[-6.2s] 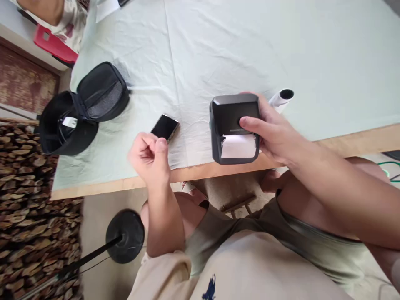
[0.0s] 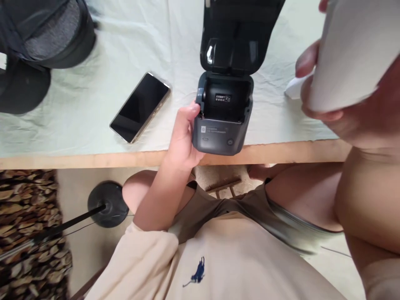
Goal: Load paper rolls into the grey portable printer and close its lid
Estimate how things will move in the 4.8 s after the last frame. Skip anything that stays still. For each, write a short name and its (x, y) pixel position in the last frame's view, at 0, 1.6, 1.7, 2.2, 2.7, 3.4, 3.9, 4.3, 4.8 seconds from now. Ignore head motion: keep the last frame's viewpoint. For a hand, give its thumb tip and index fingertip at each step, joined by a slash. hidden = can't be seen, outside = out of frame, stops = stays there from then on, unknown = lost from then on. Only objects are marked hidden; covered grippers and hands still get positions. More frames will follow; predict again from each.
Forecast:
grey portable printer: (223, 110) (222, 112) (218, 113) (215, 113) (216, 116) (216, 115) (215, 119) (218, 118) (221, 118)
white paper roll with wide black core: (295, 87) (357, 24) (268, 56) (212, 110) (220, 114) (220, 135) (221, 140) (218, 138) (224, 114)
left hand: (194, 99)/(211, 102) (198, 101)/(212, 100) (200, 100)/(210, 101) (208, 109)/(206, 100) (215, 127)/(192, 85) (215, 128)/(196, 86) (187, 100)/(204, 101) (190, 103)/(198, 113) (182, 100)/(207, 98)

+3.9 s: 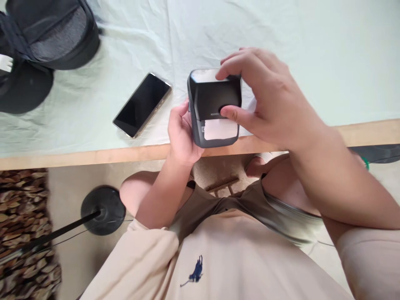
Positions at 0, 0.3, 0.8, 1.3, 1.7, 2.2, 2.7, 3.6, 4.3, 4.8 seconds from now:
grey portable printer: (214, 108) (217, 107) (220, 109) (215, 105) (216, 104) (217, 102) (218, 104) (223, 102) (220, 108) (226, 107)
white paper roll with wide black core: (220, 128) (217, 128) (222, 104) (327, 43) (318, 58) (302, 70) stops
white paper roll with narrow core: (262, 102) (262, 102) (262, 102) (262, 102) (262, 102) (258, 96) (232, 80) (222, 110) (219, 131) (226, 106)
left hand: (189, 92)/(204, 93) (191, 96)/(198, 105) (184, 92)/(206, 90) (178, 87)/(209, 93) (181, 86)/(208, 93) (180, 81)/(214, 89) (178, 81)/(208, 95) (223, 111)/(207, 89) (194, 94)/(201, 94) (188, 88)/(204, 90)
right hand: (224, 106)/(212, 84) (222, 114)/(217, 84) (235, 104)/(223, 92) (293, 57)/(305, 12) (293, 81)/(311, 55) (248, 108)/(249, 82) (236, 100)/(224, 73) (275, 6)/(244, 0) (221, 107)/(220, 72) (264, 53)/(276, 66)

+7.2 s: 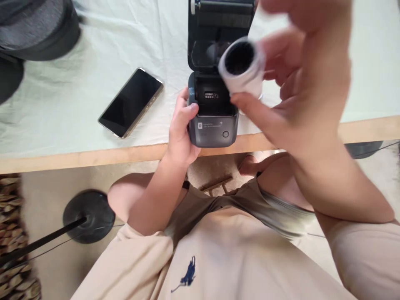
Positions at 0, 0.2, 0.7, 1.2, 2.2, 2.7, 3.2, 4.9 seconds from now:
grey portable printer: (213, 107) (217, 110) (216, 110) (215, 110) (216, 114) (215, 111) (219, 114) (214, 109)
white paper roll with wide black core: (242, 68) (225, 100) (217, 109) (217, 130) (215, 140) (215, 108) (220, 111) hidden
left hand: (200, 96)/(200, 87) (205, 99)/(198, 85) (210, 108)/(196, 84) (214, 121)/(186, 78) (190, 100)/(195, 109) (167, 88)/(207, 102) (184, 94)/(208, 103) (194, 95)/(206, 98)
right hand: (230, 99)/(230, 65) (222, 104)/(222, 105) (249, 74)/(237, 87) (222, 92)/(212, 75) (222, 120)/(212, 83) (219, 118)/(215, 84) (229, 111)/(218, 96) unknown

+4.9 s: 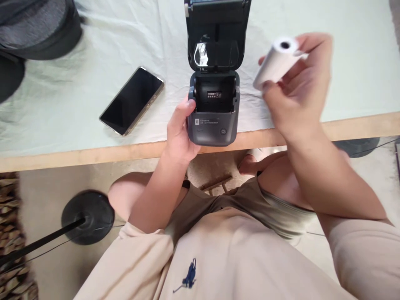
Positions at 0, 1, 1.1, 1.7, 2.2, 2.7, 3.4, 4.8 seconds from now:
grey portable printer: (213, 106) (219, 111) (220, 111) (221, 111) (215, 109) (219, 109) (219, 108) (225, 114)
white paper roll with narrow core: hidden (232, 94) (234, 94) (234, 94) (212, 104) (221, 113) (220, 129) (226, 137)
left hand: (194, 92)/(205, 95) (222, 107)/(211, 90) (223, 107)/(211, 91) (221, 115)/(212, 88) (206, 94)/(207, 94) (219, 116)/(198, 85) (218, 127)/(187, 76) (197, 93)/(209, 109)

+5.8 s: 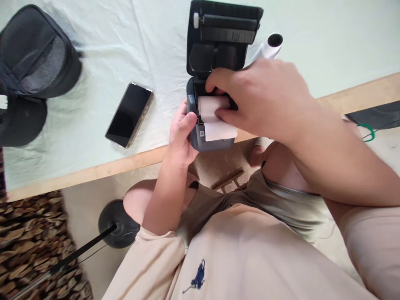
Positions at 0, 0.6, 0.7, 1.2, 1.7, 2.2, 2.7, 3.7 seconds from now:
grey portable printer: (211, 111) (202, 105) (198, 103) (193, 101) (192, 101) (193, 101) stops
white paper roll with narrow core: (213, 110) (239, 89) (244, 88) (249, 94) (245, 91) (246, 94) (252, 82) (243, 83)
left hand: (194, 104)/(202, 101) (173, 92)/(202, 93) (170, 89)/(201, 88) (164, 86)/(190, 86) (164, 89)/(190, 85) (163, 88)/(188, 83) (166, 86)/(191, 84) (168, 89)/(190, 83)
right hand: (219, 109)/(214, 97) (244, 102)/(239, 80) (249, 102)/(245, 79) (247, 90)/(242, 90) (233, 95)/(242, 88) (239, 105)/(239, 83) (242, 94)/(241, 55) (235, 101)/(238, 82)

